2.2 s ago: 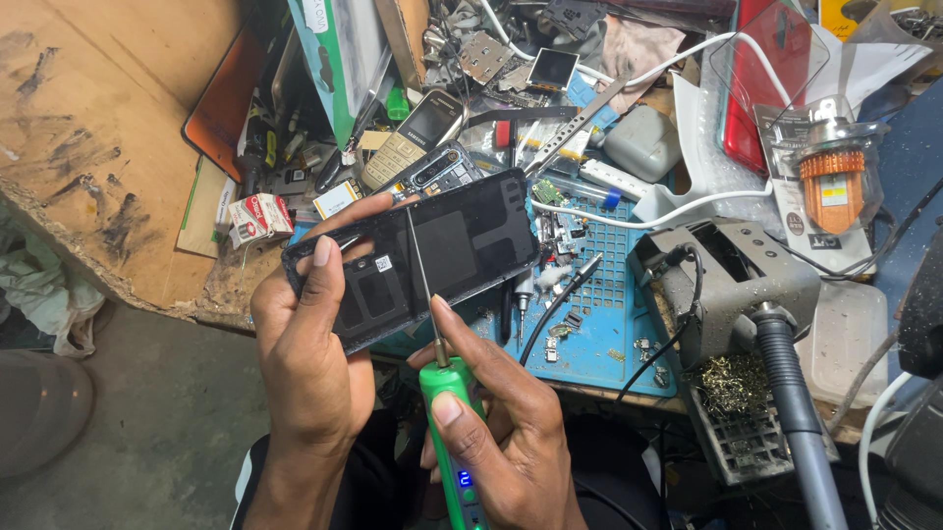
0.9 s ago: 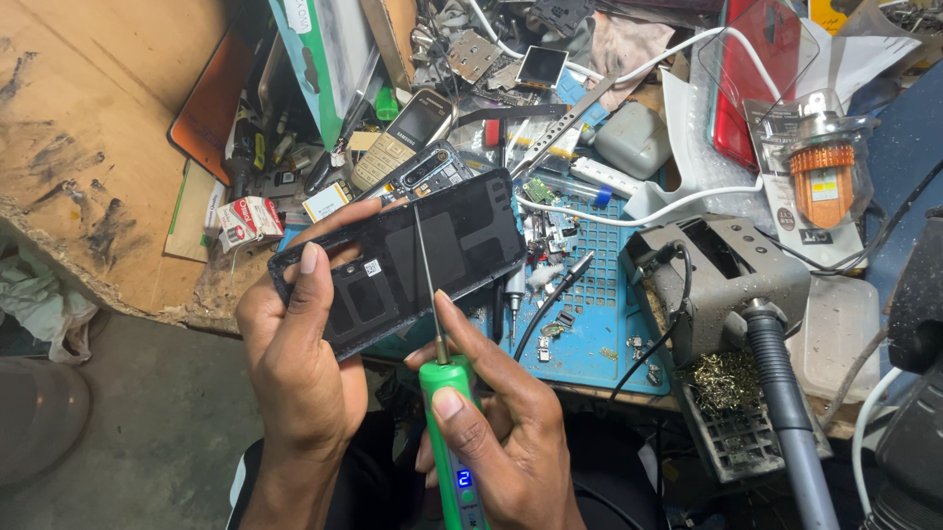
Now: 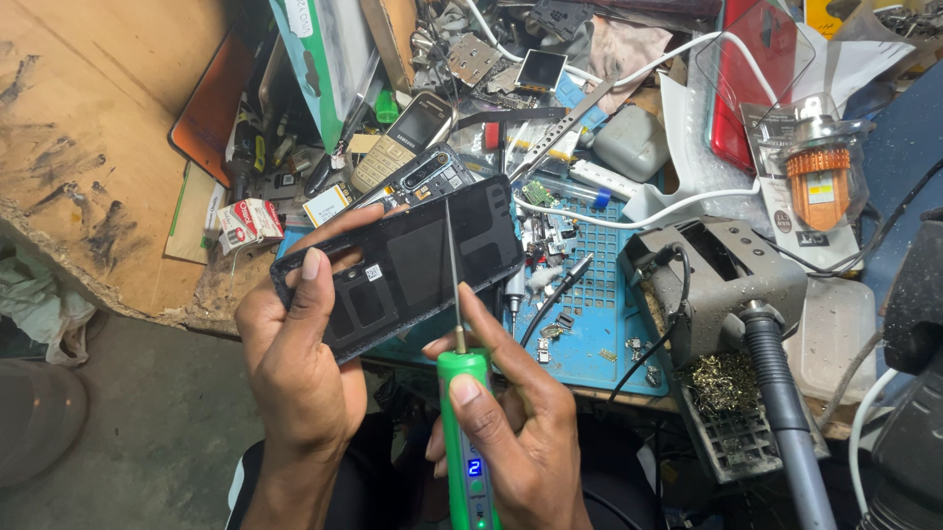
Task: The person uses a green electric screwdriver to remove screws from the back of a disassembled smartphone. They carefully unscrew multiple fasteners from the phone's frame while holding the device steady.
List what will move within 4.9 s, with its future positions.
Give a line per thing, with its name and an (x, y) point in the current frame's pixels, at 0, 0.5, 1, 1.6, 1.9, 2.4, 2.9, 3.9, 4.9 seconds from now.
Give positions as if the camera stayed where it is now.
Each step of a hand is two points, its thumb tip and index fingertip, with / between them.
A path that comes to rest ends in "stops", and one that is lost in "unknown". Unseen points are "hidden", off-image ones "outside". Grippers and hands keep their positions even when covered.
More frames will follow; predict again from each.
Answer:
green electric screwdriver: (467, 421) (470, 421) (473, 421) (463, 426) (457, 432) (453, 436) (450, 440) (441, 445) (444, 445)
right hand: (461, 380)/(469, 295) (468, 378)/(474, 294) (471, 380)/(475, 293) (457, 394)/(463, 299) (446, 401)/(451, 305) (439, 408)/(443, 310) (437, 413)/(437, 317) (421, 423)/(421, 325) (423, 422)/(423, 324)

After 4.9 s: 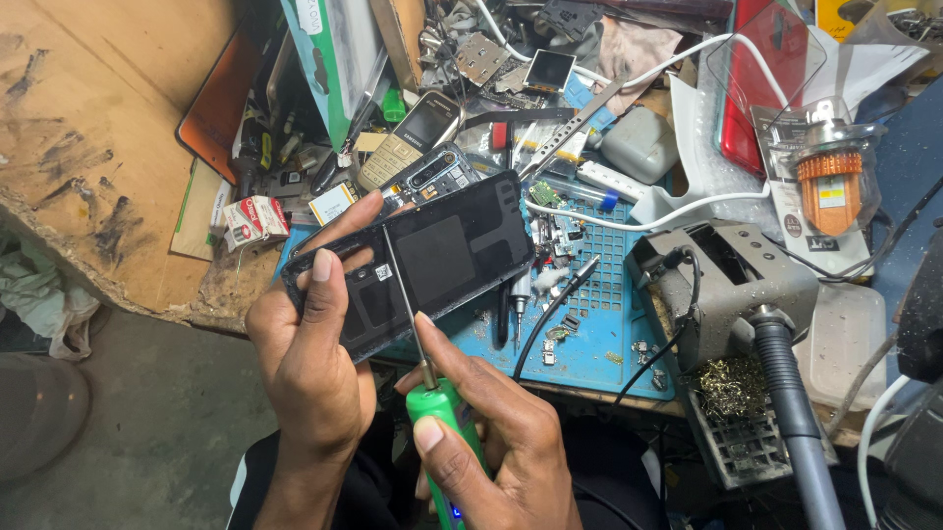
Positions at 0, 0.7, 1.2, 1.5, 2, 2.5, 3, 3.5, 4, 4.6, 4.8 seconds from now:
left hand: (321, 250)/(371, 210) (245, 257)/(371, 215) (244, 256)/(363, 205) (244, 259)/(351, 204) (242, 261)/(339, 198) (251, 254)/(351, 201) (271, 251)/(373, 209) (259, 258)/(370, 207) stops
right hand: (424, 423)/(425, 325) (405, 445)/(398, 344) (400, 446)/(404, 339) (397, 445)/(401, 337) (395, 452)/(394, 346) (405, 442)/(405, 336) (401, 447)/(401, 344) (402, 448)/(397, 346) (399, 450)/(391, 346) stops

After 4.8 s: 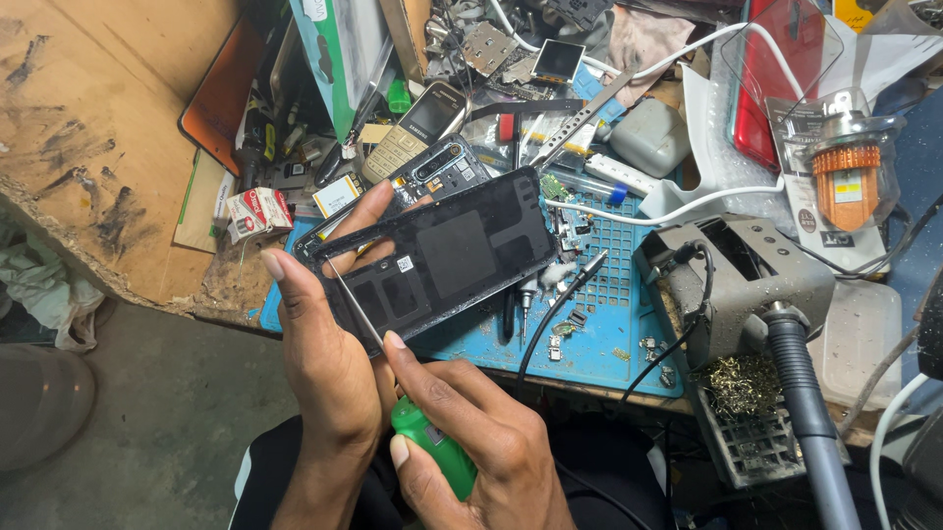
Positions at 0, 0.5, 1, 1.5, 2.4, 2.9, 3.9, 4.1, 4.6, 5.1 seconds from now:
left hand: (260, 252)/(383, 200) (258, 253)/(378, 200) (260, 256)/(375, 198) (256, 260)/(367, 200) (255, 260)/(364, 200) (261, 261)/(362, 200) (259, 259)/(363, 202) (254, 264)/(361, 201) (263, 258)/(369, 197) (257, 252)/(365, 195)
right hand: (403, 448)/(395, 338) (407, 448)/(399, 341) (405, 447)/(400, 341) (405, 443)/(404, 332) (414, 436)/(419, 327) (413, 443)/(414, 333) (414, 438)/(417, 331) (414, 438)/(413, 330) (416, 430)/(424, 327) (413, 440)/(415, 331)

